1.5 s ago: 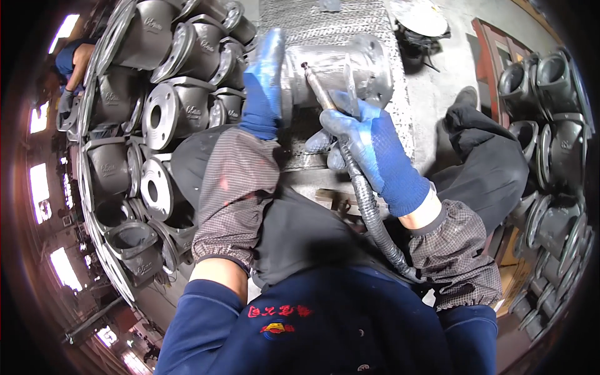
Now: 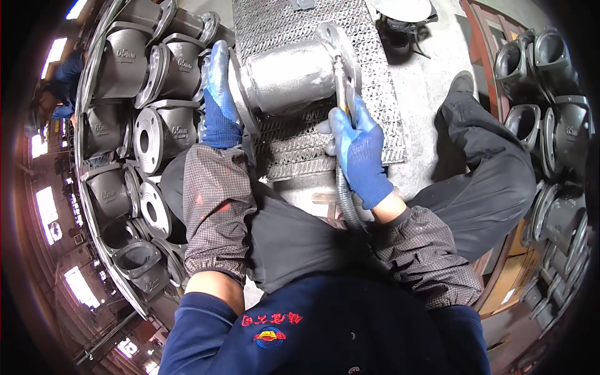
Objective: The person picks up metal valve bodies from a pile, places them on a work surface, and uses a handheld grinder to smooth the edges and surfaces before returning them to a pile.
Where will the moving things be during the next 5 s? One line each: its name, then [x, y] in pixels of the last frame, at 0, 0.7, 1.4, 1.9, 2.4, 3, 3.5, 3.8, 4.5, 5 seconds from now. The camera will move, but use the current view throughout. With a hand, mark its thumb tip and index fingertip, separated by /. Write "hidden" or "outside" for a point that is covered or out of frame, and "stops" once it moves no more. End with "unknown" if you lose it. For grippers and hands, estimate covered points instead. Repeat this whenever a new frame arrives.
flanged metal valve body: [291, 79] [283, 82] [290, 81] [293, 80] [302, 89] [294, 97] [295, 82] [283, 79] [287, 65] [280, 63]
handheld pencil grinder with hose: [343, 101] [349, 128] [349, 116] [379, 62] [385, 96] [381, 75] [382, 80] [401, 53] [401, 75] [337, 110]
left hand: [217, 49]/[233, 41] [211, 67]/[231, 59] [221, 67]/[246, 61] [222, 84]/[242, 71] [236, 78]/[240, 62] [261, 100]/[240, 68] [228, 54]/[234, 35] [246, 47]/[249, 25] [224, 25]/[234, 16] [217, 26]/[234, 27]
right hand: [333, 112]/[345, 90] [350, 144]/[350, 123] [347, 132]/[350, 109] [370, 60]/[373, 50] [365, 62]/[358, 66] [361, 43]/[348, 47] [372, 58]/[358, 67] [400, 58]/[394, 45] [405, 84]/[393, 65] [338, 122]/[337, 112]

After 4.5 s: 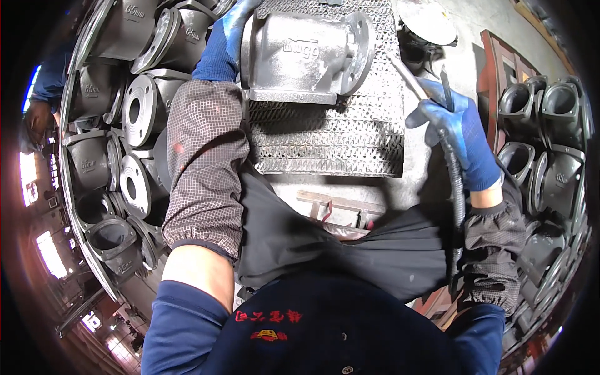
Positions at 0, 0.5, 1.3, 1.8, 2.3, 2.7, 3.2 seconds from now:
flanged metal valve body: [305, 56] [295, 52] [301, 60] [347, 85] [361, 112] [305, 128] [286, 123]
handheld pencil grinder with hose: [422, 96] [348, 114] [412, 67] [447, 74] [423, 75] [353, 69] [345, 55]
left hand: [250, 0]/outside outside/[256, 5] [260, 17]/outside [383, 119]/[393, 61] [300, 49]/[305, 36] [251, 81]/[275, 73] [226, 97]/[218, 63]
right hand: [425, 106]/[415, 83] [348, 127]/[347, 115] [417, 73]/[403, 55] [445, 71]/[437, 67] [416, 88]/[407, 70] [343, 82]/[334, 64] [331, 58]/[342, 53]

